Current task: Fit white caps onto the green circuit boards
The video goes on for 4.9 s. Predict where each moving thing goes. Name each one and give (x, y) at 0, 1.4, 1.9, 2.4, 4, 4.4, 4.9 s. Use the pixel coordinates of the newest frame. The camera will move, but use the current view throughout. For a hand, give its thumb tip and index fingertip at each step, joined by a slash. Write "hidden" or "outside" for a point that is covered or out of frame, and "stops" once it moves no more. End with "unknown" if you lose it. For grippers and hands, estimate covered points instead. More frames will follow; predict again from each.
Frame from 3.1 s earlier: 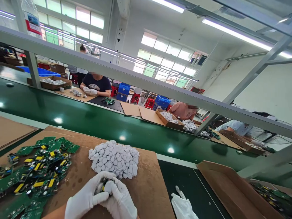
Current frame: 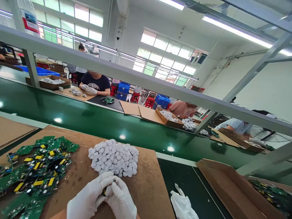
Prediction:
green circuit board: (105, 190) hidden (9, 105) stops
green circuit board: hidden hidden hidden hidden hidden (93, 204) (97, 208)
white plastic cap: hidden hidden hidden hidden (142, 175) (118, 186) (109, 196)
left hand: (107, 192)/(119, 181) (104, 131)/(104, 127) (78, 145)/(80, 141) (80, 172)/(91, 164) unknown

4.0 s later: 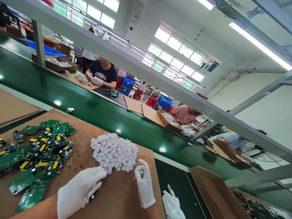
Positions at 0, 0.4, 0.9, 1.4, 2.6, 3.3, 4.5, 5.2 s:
green circuit board: hidden (92, 191) (95, 195) (96, 195) (97, 192) (98, 196) (101, 190) (109, 177)
white plastic cap: (140, 172) (119, 179) (110, 188) (110, 192) (106, 191) (102, 192) (105, 187) hidden
right hand: (133, 165)/(133, 165) (119, 175)/(116, 170) (110, 183)/(107, 181) (105, 192)/(104, 187) (105, 184)/(104, 182) (101, 196)/(96, 188) (105, 182)/(99, 181) (113, 168)/(109, 164)

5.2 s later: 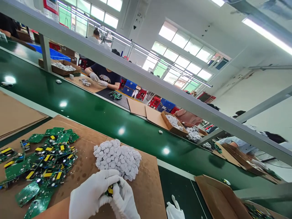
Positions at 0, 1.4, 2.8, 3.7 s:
green circuit board: (111, 190) (110, 184) (113, 181) (109, 192)
left hand: (108, 192)/(123, 183) (106, 188)/(115, 171) (110, 180)/(115, 169) (107, 188)/(118, 180)

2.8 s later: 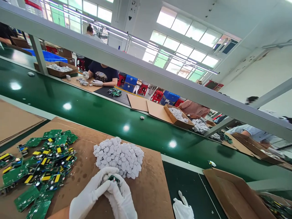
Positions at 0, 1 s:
green circuit board: (113, 181) (109, 192)
left hand: (110, 181)/(115, 168) (108, 188)/(119, 180)
right hand: (112, 178)/(109, 173) (116, 179)/(110, 179)

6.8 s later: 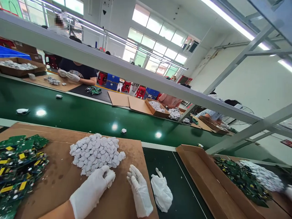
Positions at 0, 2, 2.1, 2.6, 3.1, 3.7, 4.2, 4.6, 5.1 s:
green circuit board: hidden (43, 159) (64, 175) (77, 202) (80, 204) (80, 204) (79, 208) (78, 206) (78, 205)
white plastic cap: hidden hidden (103, 185) (102, 195) (95, 208) (87, 202) (82, 205) (84, 200) (82, 201)

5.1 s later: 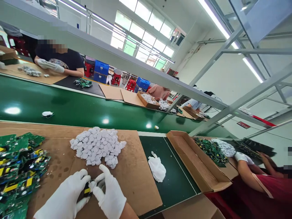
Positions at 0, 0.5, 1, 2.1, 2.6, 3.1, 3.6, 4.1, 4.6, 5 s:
green circuit board: (88, 190) (92, 165) (90, 169) (91, 170) (96, 166) (96, 165) (95, 165) (92, 163) (93, 162) (97, 162)
white plastic cap: (93, 185) (95, 163) (93, 167) (94, 170) (94, 166) (95, 163) (95, 160) (92, 164) (94, 165) (93, 167)
left hand: (84, 192)/(90, 179) (89, 166)/(97, 155) (89, 170)/(97, 158) (91, 171)/(99, 159) (92, 169)/(100, 158) (90, 168)/(97, 158) (88, 167)/(94, 152) (91, 164)/(95, 154) (90, 168)/(96, 155) (87, 169)/(98, 157)
right hand: (93, 188)/(97, 167) (88, 168)/(90, 159) (91, 162)/(89, 164) (98, 159)/(92, 164) (98, 160)/(90, 156) (99, 160)/(94, 159) (101, 159)/(97, 163) (95, 161)/(92, 159) (94, 160)/(90, 159) (95, 162)/(92, 164)

